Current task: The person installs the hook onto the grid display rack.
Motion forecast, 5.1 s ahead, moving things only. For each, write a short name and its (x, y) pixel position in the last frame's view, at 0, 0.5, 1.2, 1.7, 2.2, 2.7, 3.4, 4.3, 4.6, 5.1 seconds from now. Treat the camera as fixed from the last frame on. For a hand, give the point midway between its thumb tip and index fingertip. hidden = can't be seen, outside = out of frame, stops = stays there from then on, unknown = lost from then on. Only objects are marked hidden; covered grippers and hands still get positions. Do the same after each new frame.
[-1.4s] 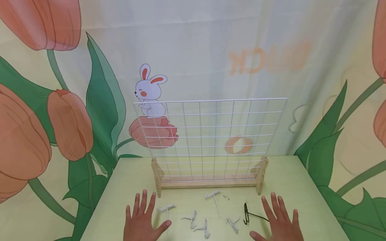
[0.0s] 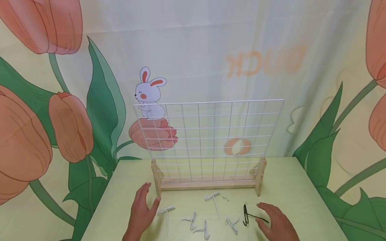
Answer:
black wire hook: (247, 215) (247, 215) (247, 215) (247, 215) (248, 211) (249, 198) (254, 189) (255, 174) (255, 170) (256, 157)
left hand: (158, 185) (156, 178) (157, 172) stops
right hand: (251, 205) (251, 207) (248, 210) (247, 211) (249, 210) (250, 199) (253, 191) (258, 176) (259, 171) (260, 159)

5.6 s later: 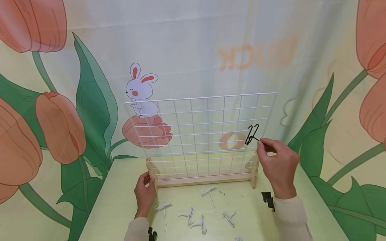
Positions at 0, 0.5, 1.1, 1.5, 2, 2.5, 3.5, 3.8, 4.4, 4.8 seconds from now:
black wire hook: (252, 136) (253, 117) (250, 113) (249, 115) (249, 118) stops
right hand: (256, 139) (256, 121) (251, 117) (249, 119) (247, 122) (248, 125) (243, 160) (237, 177) (233, 197) (233, 203)

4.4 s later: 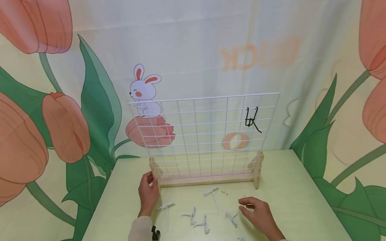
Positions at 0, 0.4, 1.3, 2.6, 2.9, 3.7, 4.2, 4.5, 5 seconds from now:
white wire hook: (232, 218) (232, 218) (231, 219) (231, 219) (231, 219) (235, 211) (236, 189) (237, 182) (238, 176)
right hand: (235, 198) (235, 203) (232, 209) (232, 211) (232, 210) (234, 198) (236, 183) (238, 175) (238, 170)

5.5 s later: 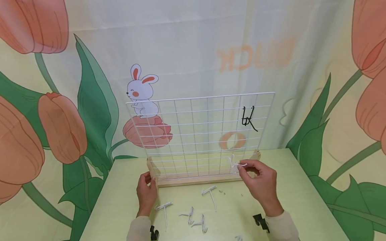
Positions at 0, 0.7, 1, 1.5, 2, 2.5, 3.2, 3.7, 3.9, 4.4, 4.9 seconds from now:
white wire hook: (234, 165) (228, 150) (224, 141) (220, 127) (216, 116) (218, 115) (218, 119) stops
right hand: (235, 162) (229, 149) (226, 141) (221, 127) (217, 114) (216, 114) (214, 120) (215, 123) (216, 125) (220, 139) (228, 157)

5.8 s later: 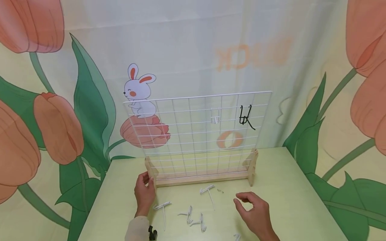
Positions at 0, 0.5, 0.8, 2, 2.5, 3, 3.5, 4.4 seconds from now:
white wire hook: (237, 237) (237, 237) (237, 237) hidden hidden hidden (235, 232) (228, 215)
right hand: (232, 192) (232, 205) (235, 216) unknown

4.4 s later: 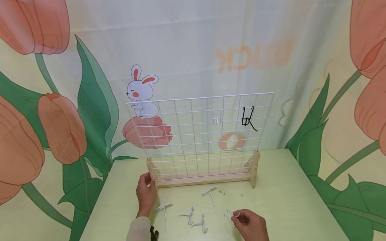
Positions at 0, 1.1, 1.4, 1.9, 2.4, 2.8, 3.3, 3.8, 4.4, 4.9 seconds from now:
white wire hook: (230, 217) (220, 183) (216, 173) (207, 158) (200, 143) (192, 135) (187, 124) (183, 117) (182, 117) (181, 123)
right hand: (229, 208) (221, 177) (217, 167) (209, 156) (203, 143) (196, 134) (189, 124) (184, 117) (183, 117) (181, 122)

